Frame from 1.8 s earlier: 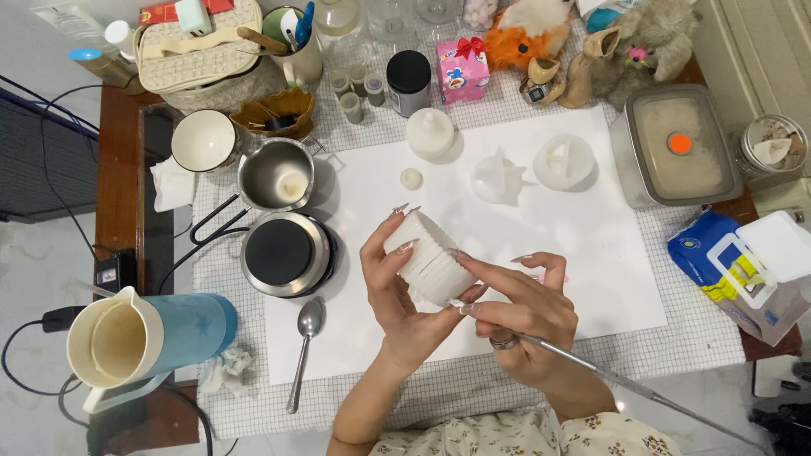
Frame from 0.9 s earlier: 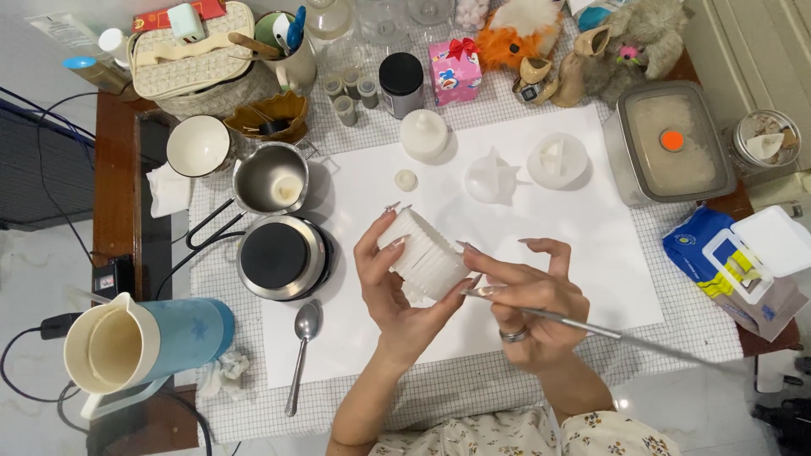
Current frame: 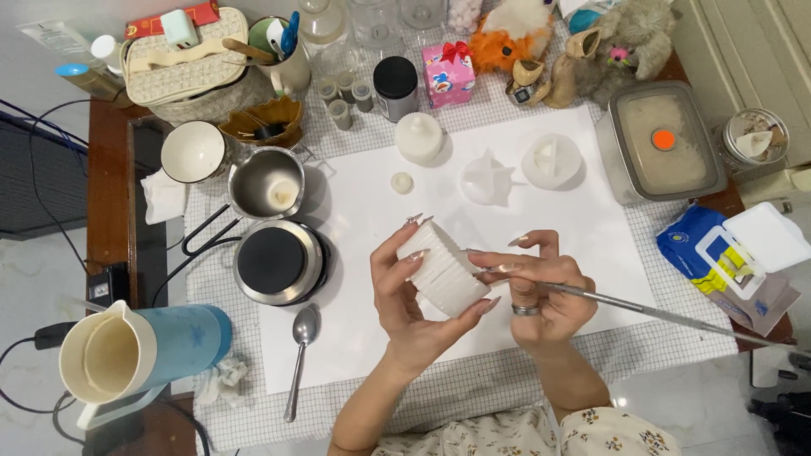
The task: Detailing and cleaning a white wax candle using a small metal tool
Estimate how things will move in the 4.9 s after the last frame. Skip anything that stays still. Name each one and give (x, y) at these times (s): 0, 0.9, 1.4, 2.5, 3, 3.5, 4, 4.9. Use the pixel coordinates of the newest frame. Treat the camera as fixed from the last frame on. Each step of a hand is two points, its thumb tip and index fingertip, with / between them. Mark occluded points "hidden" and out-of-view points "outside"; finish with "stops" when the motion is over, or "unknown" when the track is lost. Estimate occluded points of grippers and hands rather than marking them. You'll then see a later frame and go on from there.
white ribbed wax candle: (445, 269) (427, 256) (431, 258) (419, 261) (428, 260) (432, 270) (423, 260) (426, 265)
long thin metal carving tool: (630, 307) (579, 375) (595, 371) (576, 377) (575, 376) (611, 341) (602, 326) (599, 361)
left hand: (489, 301)/(418, 260) (467, 279)/(408, 251) (475, 279)/(409, 250) (461, 284)/(397, 258) (470, 279)/(402, 254) (479, 296)/(397, 264) (467, 282)/(393, 255) (470, 294)/(399, 265)
right hand: (524, 278)/(505, 273) (498, 298)/(473, 297) (480, 289)/(479, 292) (486, 303)/(463, 307) (469, 297)/(471, 299) (503, 289)/(505, 286) (476, 315)/(470, 306) (495, 321)/(496, 301)

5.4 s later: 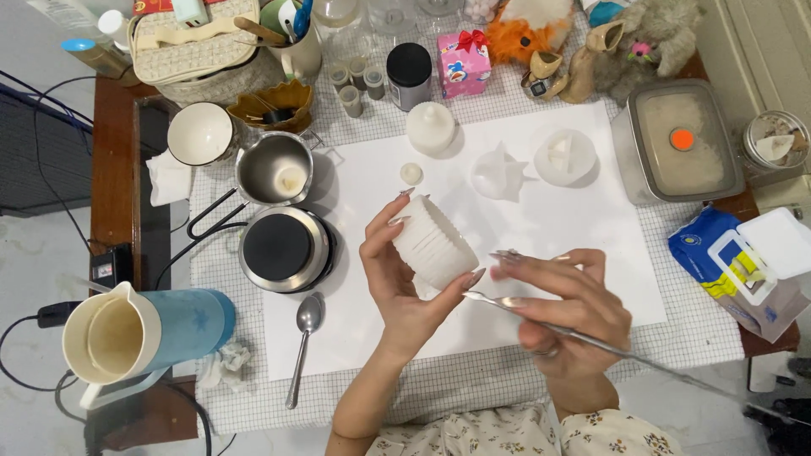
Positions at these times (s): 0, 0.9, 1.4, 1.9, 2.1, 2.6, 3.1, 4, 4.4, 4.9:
white ribbed wax candle: (435, 243) (427, 249) (437, 251) (443, 251) (436, 247) (435, 245) (449, 248) (440, 287) (459, 287) (465, 266)
long thin metal carving tool: (627, 355) (583, 377) (597, 374) (634, 358) (600, 377) (579, 376) (600, 337) (533, 332) (509, 317) (513, 299)
left hand: (475, 275)/(404, 227) (474, 279)/(396, 245) (471, 279)/(407, 244) (483, 282)/(408, 238) (480, 278)/(406, 237) (478, 272)/(406, 236) (487, 280)/(415, 229) (392, 262)/(453, 218) (400, 245)/(429, 237) (422, 256)/(425, 223)
right hand: (528, 335)/(512, 306) (486, 330)/(481, 311) (501, 305)/(497, 307) (536, 316)/(539, 298) (504, 337)/(491, 313) (484, 317)/(480, 304) (522, 293)/(505, 280) (470, 342)/(486, 266) (456, 294)/(453, 262) (453, 285)/(462, 235)

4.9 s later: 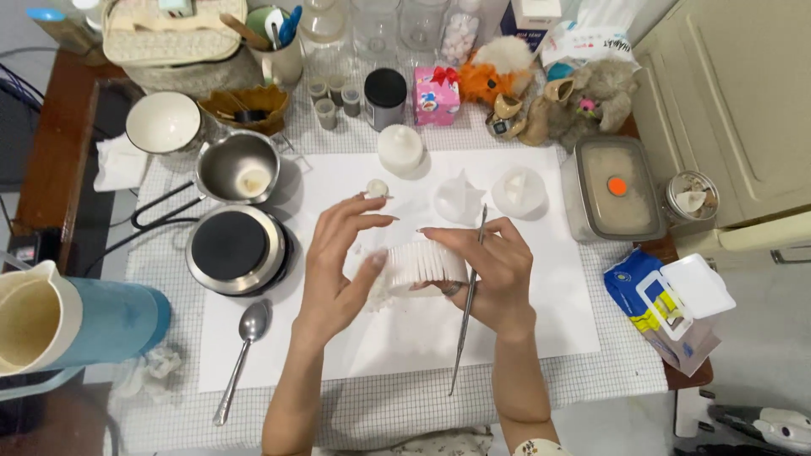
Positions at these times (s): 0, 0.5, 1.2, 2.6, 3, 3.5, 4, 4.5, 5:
white ribbed wax candle: (424, 266) (407, 255) (344, 249) (387, 251) (396, 258) (397, 258) (388, 259) (383, 262) (384, 253)
long thin metal carving tool: (468, 301) (492, 308) (554, 362) (557, 343) (508, 359) (544, 340) (536, 355) (545, 335) (543, 348)
left hand: (383, 250)/(390, 219) (402, 296)/(399, 196) (387, 291)/(317, 210) (430, 285)/(374, 199) (427, 294)/(388, 215) (427, 287)/(387, 218) (431, 284)/(378, 221) (432, 274)/(369, 236) (421, 267)/(366, 227)
right hand: (411, 284)/(425, 235) (434, 294)/(459, 215) (551, 374)/(515, 368) (510, 336)/(481, 317) (460, 337)/(429, 315) (466, 324)/(474, 318) (466, 326)/(475, 326) (447, 306)/(450, 296) (449, 304)/(429, 288)

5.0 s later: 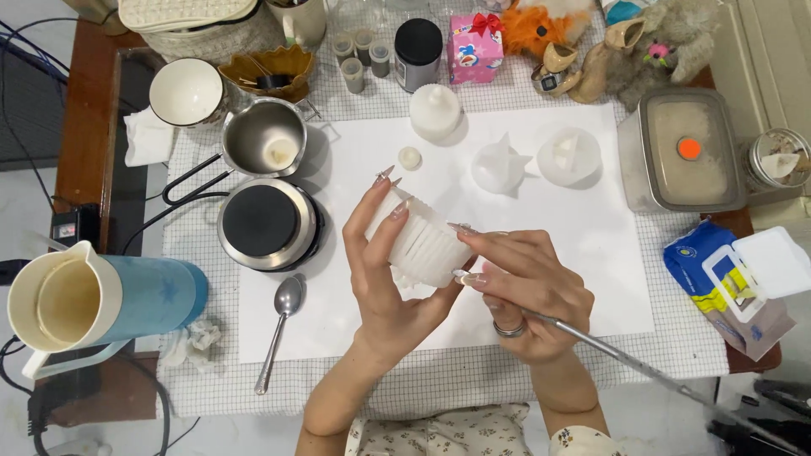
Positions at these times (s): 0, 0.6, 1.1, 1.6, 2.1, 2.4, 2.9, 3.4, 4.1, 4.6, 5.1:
white ribbed wax candle: (422, 239) (437, 233) (425, 229) (443, 249) (441, 245) (430, 249) (450, 255) (425, 243) (448, 249) (427, 240) (443, 244)
long thin metal carving tool: (613, 353) (654, 337) (597, 363) (599, 370) (631, 336) (587, 377) (661, 308) (595, 359) (636, 300) (612, 355) (639, 337)
left hand: (463, 253)/(402, 213) (485, 264)/(414, 187) (470, 253)/(399, 200) (480, 261)/(424, 226) (472, 270)/(416, 217) (482, 266)/(412, 223) (501, 277)/(436, 217) (478, 261)/(408, 211) (500, 271)/(437, 211) (478, 254)/(414, 207) (490, 262)/(432, 210)
right hand: (498, 299)/(474, 279) (539, 279)/(512, 264) (476, 298)/(460, 291) (511, 291)/(501, 285) (512, 306)/(492, 294) (490, 322)/(475, 303) (553, 278)/(543, 272) (484, 307)/(467, 293) (566, 300)/(534, 263) (493, 288)/(462, 288) (523, 275)/(505, 269)

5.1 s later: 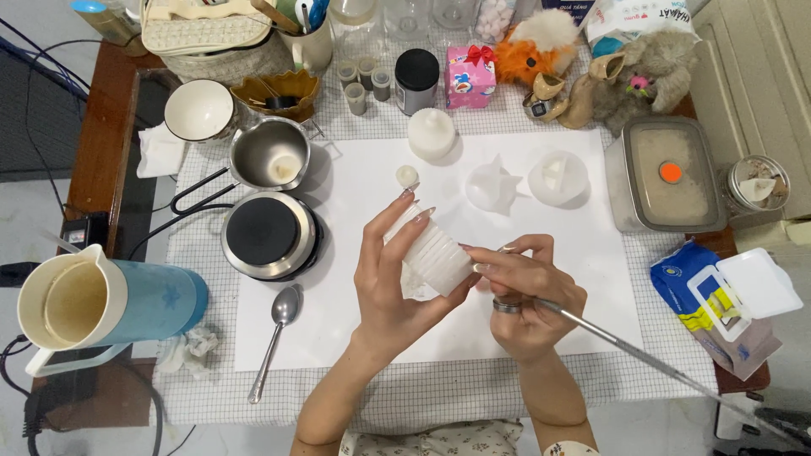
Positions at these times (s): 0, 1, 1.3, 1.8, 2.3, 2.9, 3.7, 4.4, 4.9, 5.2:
white ribbed wax candle: (432, 252) (428, 256) (426, 258) (412, 249) (415, 250) (418, 262) (442, 265) (420, 263) (429, 266) (434, 266)
long thin metal carving tool: (613, 342) (582, 368) (642, 295) (608, 337) (579, 340) (581, 378) (630, 313) (592, 375) (611, 373) (618, 375)
left hand: (477, 270)/(422, 220) (461, 262)/(418, 229) (473, 283)/(412, 221) (459, 269)/(398, 206) (460, 269)/(398, 214) (464, 270)/(411, 239) (486, 291)/(430, 227) (469, 279)/(411, 238) (461, 276)/(420, 244) (472, 281)/(425, 241)
right hand: (508, 284)/(490, 277) (501, 288)/(473, 284) (525, 259)/(513, 269) (515, 310)/(492, 298) (484, 308)/(474, 299) (489, 317)/(480, 318) (550, 290)/(531, 320) (493, 320)/(477, 319) (509, 306)/(497, 309) (515, 300)/(501, 303)

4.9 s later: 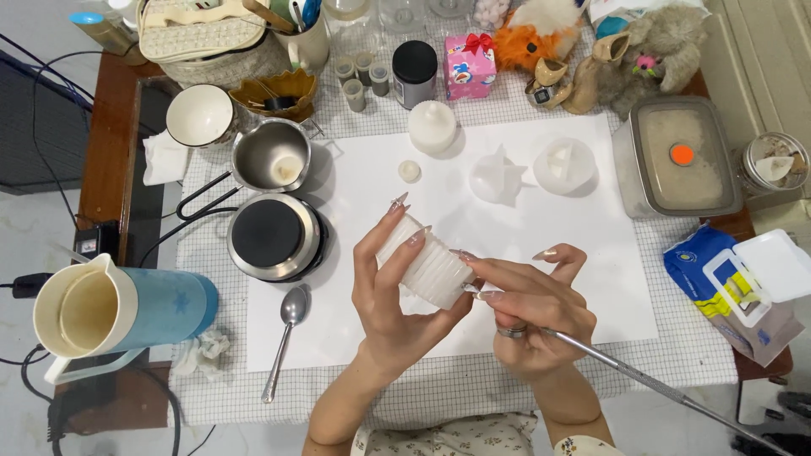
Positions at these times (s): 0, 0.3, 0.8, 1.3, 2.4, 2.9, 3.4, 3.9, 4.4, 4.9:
white ribbed wax candle: (428, 262) (433, 262) (441, 262) (419, 267) (437, 276) (417, 250) (415, 259) (429, 270) (435, 272) (437, 273)
long thin metal carving tool: (617, 366) (625, 368) (651, 276) (576, 384) (653, 333) (608, 366) (598, 355) (623, 336) (637, 331) (594, 334)
left hand: (462, 272)/(416, 241) (473, 276)/(422, 238) (485, 293)/(435, 220) (467, 270)/(408, 249) (488, 302)/(414, 257) (460, 277)/(398, 214) (461, 282)/(404, 239) (476, 311)/(427, 254) (480, 309)/(436, 250) (483, 302)/(438, 250)
right hand: (510, 301)/(498, 304) (517, 295)/(503, 298) (547, 272)/(531, 277) (497, 309)/(479, 322) (567, 277)/(546, 282) (513, 329)/(488, 310) (485, 306)/(458, 309) (491, 308)/(471, 323) (494, 301)/(475, 321) (488, 301)/(471, 313)

